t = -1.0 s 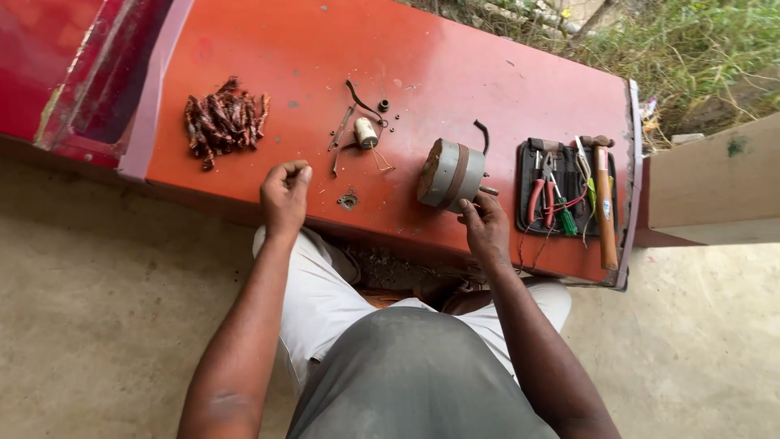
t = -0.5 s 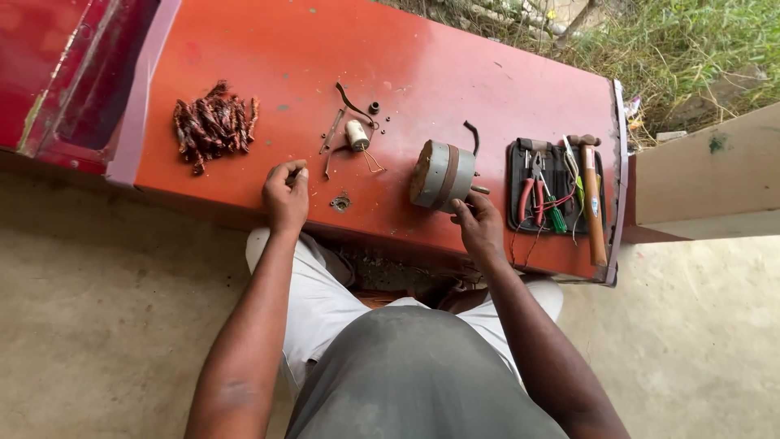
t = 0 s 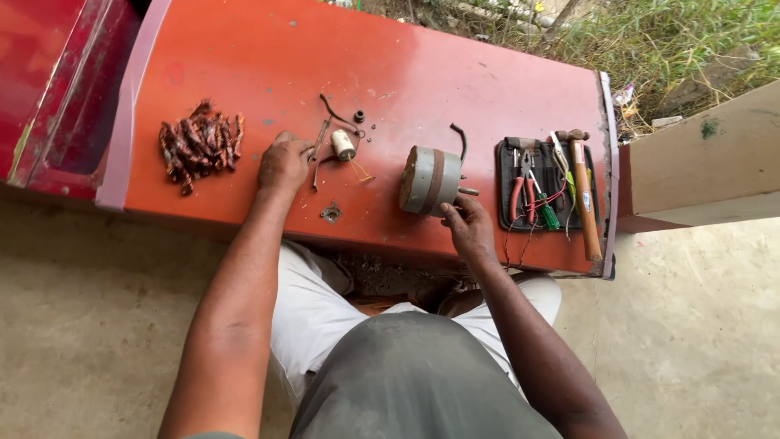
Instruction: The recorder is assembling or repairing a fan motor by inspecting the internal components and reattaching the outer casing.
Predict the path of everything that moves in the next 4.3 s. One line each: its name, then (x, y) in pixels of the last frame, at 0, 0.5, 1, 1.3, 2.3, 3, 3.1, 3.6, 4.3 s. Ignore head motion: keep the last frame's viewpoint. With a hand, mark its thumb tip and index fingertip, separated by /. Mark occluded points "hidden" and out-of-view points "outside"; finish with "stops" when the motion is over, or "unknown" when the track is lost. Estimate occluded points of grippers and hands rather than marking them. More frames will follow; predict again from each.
left hand: (308, 152)/(312, 147) (297, 139)/(296, 143) (443, 210)/(442, 206) (440, 208)/(437, 208) (413, 201)/(408, 196) (408, 199)/(406, 185) (407, 200)/(400, 185) (408, 204)/(404, 195) (406, 203)/(402, 194)
right hand: (444, 206)/(445, 197) (447, 208)/(449, 196) (440, 206)/(456, 186) (434, 219)/(437, 203) (474, 189)/(468, 185) (473, 204)/(467, 200) (469, 205)/(466, 200) (462, 202)/(458, 195) (459, 203)/(457, 196)

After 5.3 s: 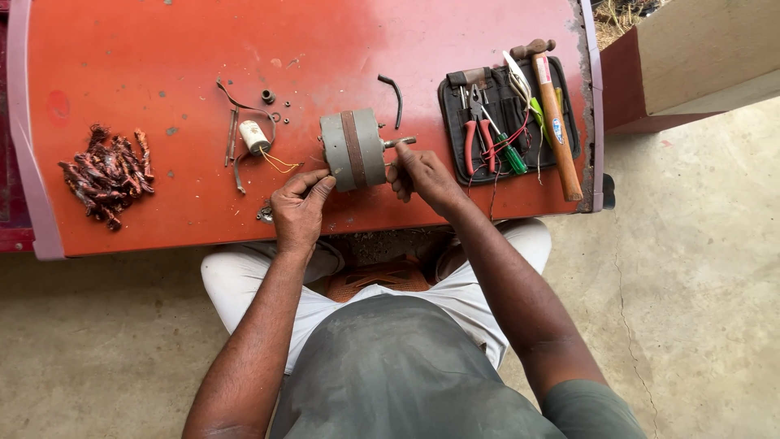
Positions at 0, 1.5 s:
right hand: (402, 146)/(394, 177) (396, 163)/(398, 175)

